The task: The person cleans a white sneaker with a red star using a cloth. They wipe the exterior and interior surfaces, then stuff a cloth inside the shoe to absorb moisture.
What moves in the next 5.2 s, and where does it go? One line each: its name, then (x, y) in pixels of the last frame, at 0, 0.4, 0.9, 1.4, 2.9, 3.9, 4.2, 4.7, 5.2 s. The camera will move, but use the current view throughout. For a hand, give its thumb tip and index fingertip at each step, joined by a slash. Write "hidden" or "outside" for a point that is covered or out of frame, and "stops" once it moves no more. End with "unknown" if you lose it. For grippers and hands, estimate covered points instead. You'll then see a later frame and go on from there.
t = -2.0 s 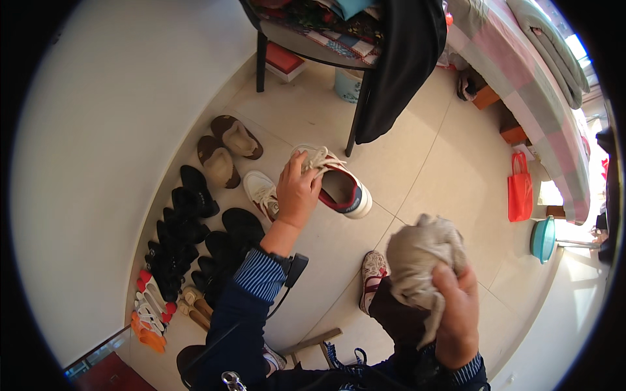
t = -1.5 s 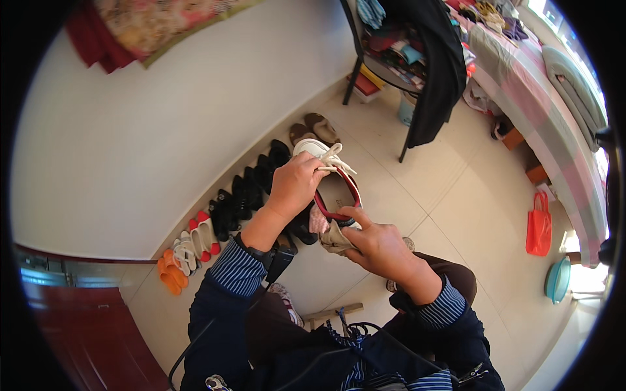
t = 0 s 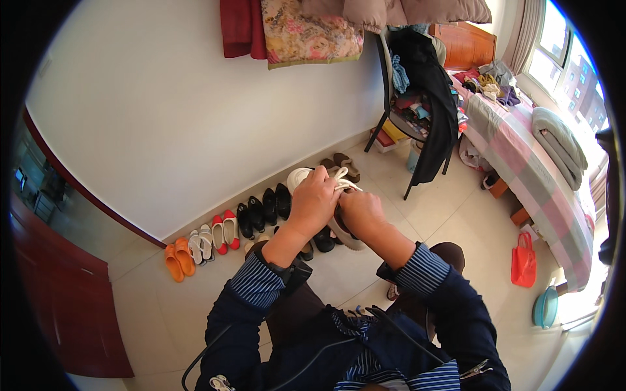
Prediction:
white sneaker with red star: (325, 200) (318, 170) (315, 168) (329, 167) (329, 164) (311, 160) (312, 174) (289, 176) (282, 180)
beige cloth: hidden hidden hidden hidden (338, 185) (349, 227) (315, 224) (295, 225) (281, 228)
left hand: (338, 191)/(332, 188) (351, 196)/(347, 187) (305, 186)/(324, 167) (315, 159)/(329, 161) (302, 152)/(341, 150) (288, 162)/(300, 158) (293, 163)/(316, 174) (264, 165)/(299, 166) (255, 172)/(291, 167)
right hand: (340, 207)/(345, 208) (341, 198)/(341, 196) (338, 195)/(338, 184) (350, 180)/(351, 177) (350, 182)/(343, 173) (317, 212)/(311, 196) (327, 223)/(322, 218) (303, 227)/(289, 218) (293, 226)/(281, 218)

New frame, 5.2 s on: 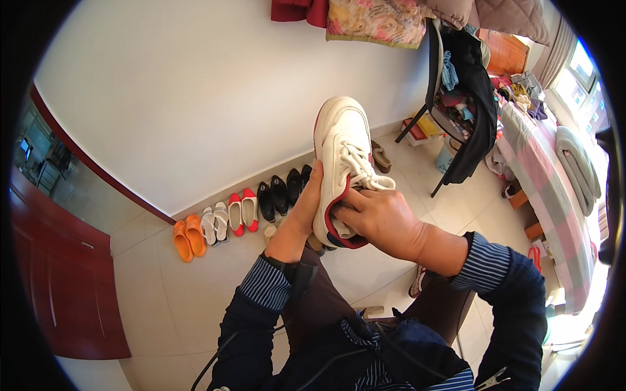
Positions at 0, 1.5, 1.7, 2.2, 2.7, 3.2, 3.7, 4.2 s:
white sneaker with red star: (344, 168) (341, 166) (345, 165) (345, 157) (341, 157) (333, 157) (358, 176) (333, 162)
beige cloth: (342, 226) (360, 220) (390, 249) (384, 224) (385, 243) (368, 201) (380, 237) (347, 208)
left hand: (314, 155)/(353, 154) (311, 164)/(341, 162) (319, 163)/(337, 163) (323, 161)/(334, 154) (321, 152)/(335, 155) (314, 149)/(327, 151) (346, 165)/(342, 158) (305, 148)/(333, 150)
right hand: (356, 224)/(345, 215) (372, 222)/(367, 206) (368, 225)/(363, 219) (369, 201)/(358, 189) (358, 219)/(355, 210) (363, 195)/(359, 179) (352, 224)/(338, 212) (349, 216)/(340, 207)

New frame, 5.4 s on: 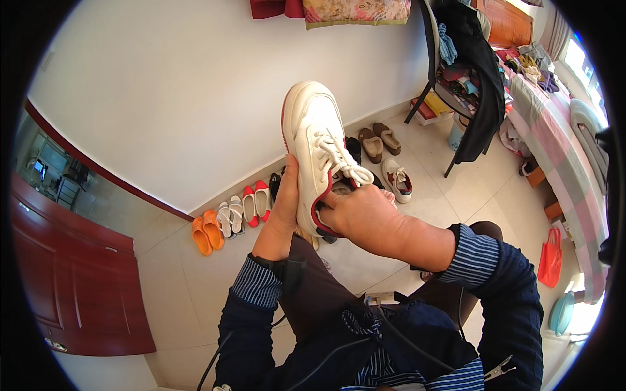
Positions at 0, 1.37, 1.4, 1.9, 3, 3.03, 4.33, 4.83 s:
white sneaker with red star: (319, 156) (324, 162) (325, 162) (325, 173) (310, 150) (308, 151) (314, 159) (320, 162)
beige cloth: (340, 190) (408, 198) (408, 198) (403, 197) (363, 150) (363, 150) (368, 162) (378, 171)
left hand: (285, 151)/(325, 143) (291, 156)/(324, 151) (291, 156)/(325, 151) (302, 175)/(347, 182) (274, 150)/(314, 133) (275, 151)/(311, 134) (288, 162)/(337, 157) (295, 162)/(342, 160)
right hand: (347, 219)/(334, 214) (415, 196)/(407, 195) (415, 198)/(407, 197) (408, 199)/(398, 188) (400, 313)/(404, 308) (397, 317)/(402, 313) (366, 170)/(371, 143) (376, 175)/(376, 159)

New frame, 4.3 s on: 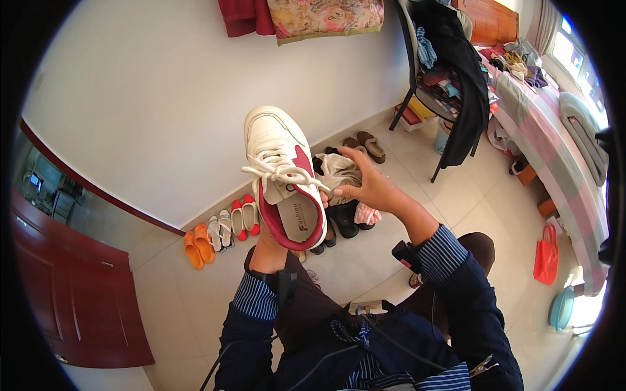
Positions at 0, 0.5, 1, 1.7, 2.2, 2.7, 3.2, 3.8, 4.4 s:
white sneaker with red star: (285, 176) (290, 179) (287, 178) (283, 178) (309, 182) (291, 177) (307, 170) (304, 178) (315, 178)
beige cloth: (338, 176) (351, 184) (342, 186) (349, 199) (359, 209) (373, 210) (380, 196) (327, 212) hidden
left hand: (260, 180)/(307, 173) (266, 180)/(312, 175) (261, 180)/(304, 172) (262, 180)/(306, 168) (286, 178)/(318, 172) (257, 179)/(291, 166) (285, 174)/(303, 167) (284, 178)/(303, 175) (293, 175)/(307, 173)
right hand: (336, 184)/(341, 157) (349, 187)/(350, 172) (348, 202)/(353, 197) (355, 194)/(350, 187) (352, 205)/(356, 201) (367, 220)/(365, 202) (335, 210)/(336, 208) (331, 219)/(328, 204) (346, 224)/(346, 222)

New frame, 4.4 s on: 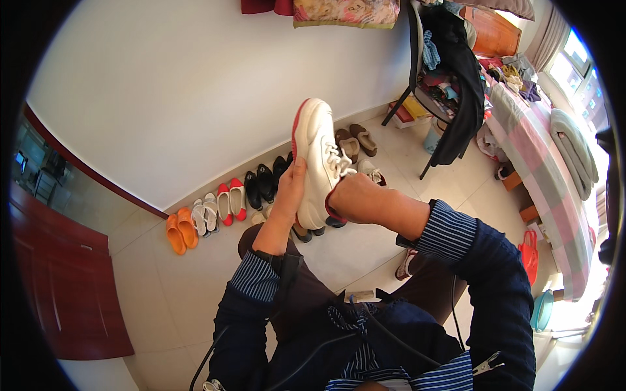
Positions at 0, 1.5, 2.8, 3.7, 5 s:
white sneaker with red star: (319, 162) (328, 164) (340, 146) (285, 143) (329, 163)
beige cloth: hidden hidden (336, 189) (400, 196) (408, 220)
left hand: (299, 157)/(310, 157) (318, 153)/(325, 152) (317, 139)/(325, 140) (250, 138)/(293, 129) (303, 155)/(321, 154)
right hand: (349, 210)/(349, 208) (327, 216)/(331, 220) (322, 202)/(318, 196) (403, 183)/(397, 183) (418, 178)/(416, 177)

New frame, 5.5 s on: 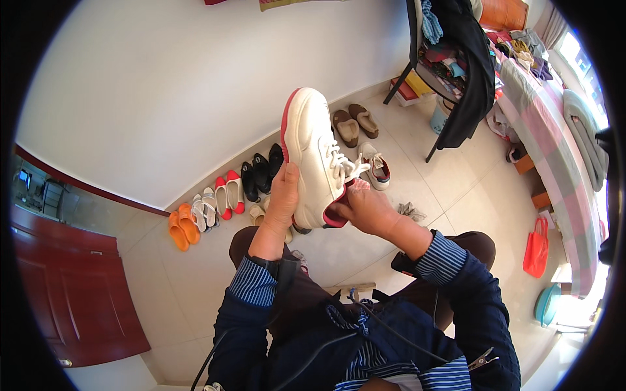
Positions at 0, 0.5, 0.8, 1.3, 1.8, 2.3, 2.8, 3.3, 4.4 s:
white sneaker with red star: (315, 158) (299, 158) (315, 163) (319, 158) (330, 148) (387, 180) (321, 169) (268, 158) (292, 172)
pink and white patterned cloth: (360, 186) (360, 186) (360, 186) (360, 186) (360, 186) (360, 186) (360, 186) (360, 186) (335, 184)
left hand: (290, 160)/(305, 157) (266, 155)/(291, 150) (284, 156)/(306, 153) (293, 149)/(300, 143) (320, 147)/(302, 124) (374, 190)/(365, 149) (288, 156)/(314, 158) (242, 157)/(268, 147) (267, 171)/(292, 160)
right hand: (340, 204)/(353, 194) (381, 195)/(385, 191) (337, 191)/(347, 182) (369, 197)/(361, 196) (380, 178)/(360, 188) (393, 203)/(382, 198) (400, 194)/(394, 195) (376, 199)/(378, 203) (343, 180)/(340, 177)

